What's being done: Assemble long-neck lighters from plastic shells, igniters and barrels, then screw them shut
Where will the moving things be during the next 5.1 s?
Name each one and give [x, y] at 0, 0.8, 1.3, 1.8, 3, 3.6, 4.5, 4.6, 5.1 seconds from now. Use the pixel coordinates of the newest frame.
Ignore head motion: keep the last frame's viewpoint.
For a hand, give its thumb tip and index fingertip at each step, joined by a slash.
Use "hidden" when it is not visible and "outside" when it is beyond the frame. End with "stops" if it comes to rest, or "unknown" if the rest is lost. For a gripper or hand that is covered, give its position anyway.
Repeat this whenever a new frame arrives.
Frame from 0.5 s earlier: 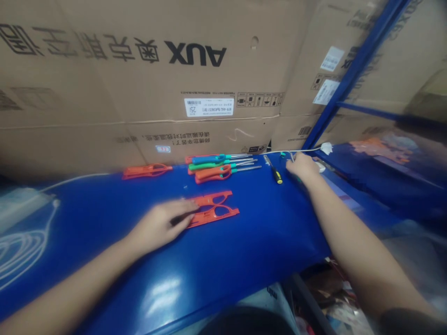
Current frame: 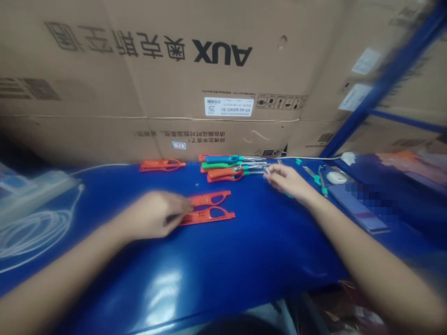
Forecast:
metal barrel with teal tip and wire: [270, 173] [242, 207] [244, 213] [248, 208] [236, 216] [237, 218] hidden hidden hidden
left hand: [184, 215]/[196, 215] [206, 223]/[215, 202] [205, 222]/[218, 205] [203, 224]/[214, 212] [203, 217]/[209, 214] stops
right hand: [263, 173]/[267, 177] [235, 209]/[240, 211] [233, 215]/[243, 220] [237, 212]/[243, 210] [238, 215]/[234, 218] [240, 219]/[242, 222] [230, 218]/[228, 220] [230, 221]/[227, 221] [231, 224]/[229, 224]

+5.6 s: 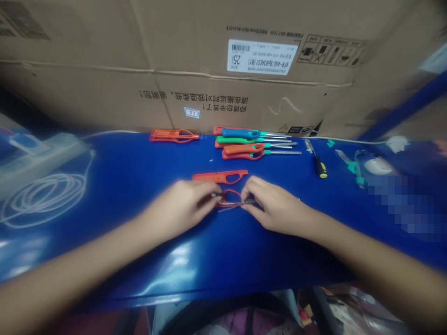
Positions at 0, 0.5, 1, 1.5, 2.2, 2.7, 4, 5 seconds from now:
left hand: [217, 200]/[223, 199] [219, 202]/[222, 200] [219, 201]/[221, 201] [218, 201]/[222, 201] [222, 198]/[224, 199] [217, 200]/[221, 196] [223, 209]/[226, 202] [224, 210]/[235, 209]

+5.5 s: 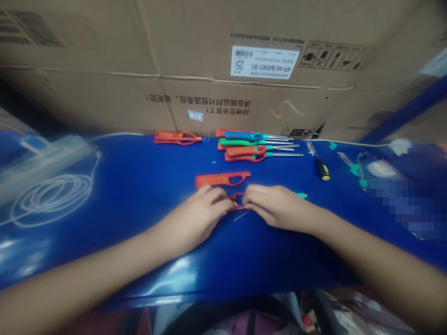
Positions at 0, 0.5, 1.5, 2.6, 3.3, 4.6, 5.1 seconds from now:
left hand: [226, 211]/[238, 209] [227, 211]/[239, 209] [224, 211]/[239, 209] [226, 210]/[239, 209] [228, 210]/[239, 208] [223, 205]/[230, 202] [222, 206]/[230, 203]
right hand: [248, 206]/[246, 209] [249, 206]/[246, 209] [251, 209]/[250, 210] [249, 209]/[243, 208] [248, 211]/[241, 210] [327, 146]/[326, 137] [318, 152]/[322, 147]

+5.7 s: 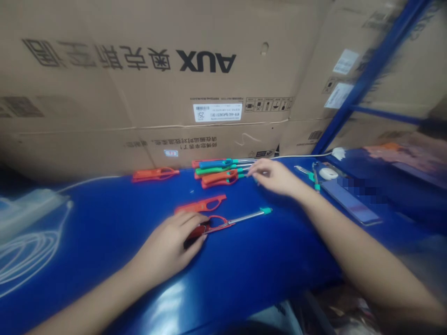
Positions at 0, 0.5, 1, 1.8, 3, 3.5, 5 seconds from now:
teal plastic trigger: [250, 174] [240, 199] [236, 204] [232, 205] [232, 205] [232, 207] [216, 224]
right hand: [256, 175]/[250, 177] [241, 205]/[234, 204] [239, 200]/[232, 202] [240, 202]/[228, 201] [238, 206]/[240, 207] [234, 206]/[235, 208] [229, 222]/[229, 224]

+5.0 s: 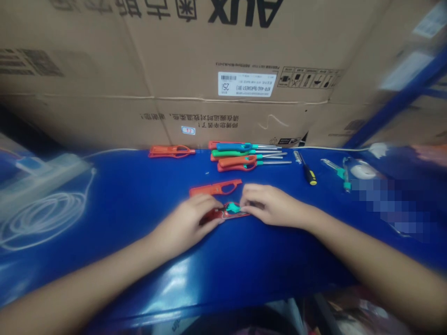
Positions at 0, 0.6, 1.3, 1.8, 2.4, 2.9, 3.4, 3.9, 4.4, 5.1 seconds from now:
orange lighter shell half: [218, 214] [215, 216] [214, 216] [216, 217] [223, 217] [224, 217] [227, 215] [226, 213] [227, 211] [222, 214]
left hand: [222, 219]/[224, 212] [223, 221]/[225, 211] [224, 220]/[225, 213] [223, 220]/[229, 208] [223, 220]/[233, 208] [224, 221]/[236, 208] [225, 223]/[236, 215] [223, 223]/[236, 213] [222, 222]/[236, 212] [215, 220]/[224, 205]
right hand: [244, 208]/[244, 210] [241, 212]/[243, 215] [242, 213]/[244, 218] [244, 216]/[243, 218] [237, 224]/[230, 217] [236, 216]/[239, 216] [241, 207]/[246, 206] [240, 217]/[241, 219] [243, 224]/[241, 223] [292, 161]/[296, 155]

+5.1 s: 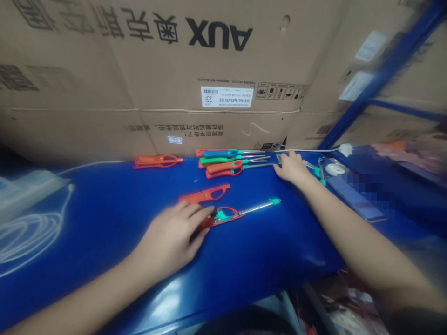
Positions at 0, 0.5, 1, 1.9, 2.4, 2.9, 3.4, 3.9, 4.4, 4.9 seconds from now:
small piezo igniter: [279, 159] [277, 161] [265, 163] [210, 212] [210, 217] stops
left hand: [207, 227]/[215, 211] [205, 227]/[216, 214] [210, 224]/[215, 196] [212, 217]/[215, 215] [213, 222]/[220, 217] stops
right hand: [275, 164]/[279, 158] [276, 165]/[280, 160] [266, 166]/[268, 165] [226, 223]/[224, 224] [222, 215]/[225, 215] [221, 221]/[223, 223] stops

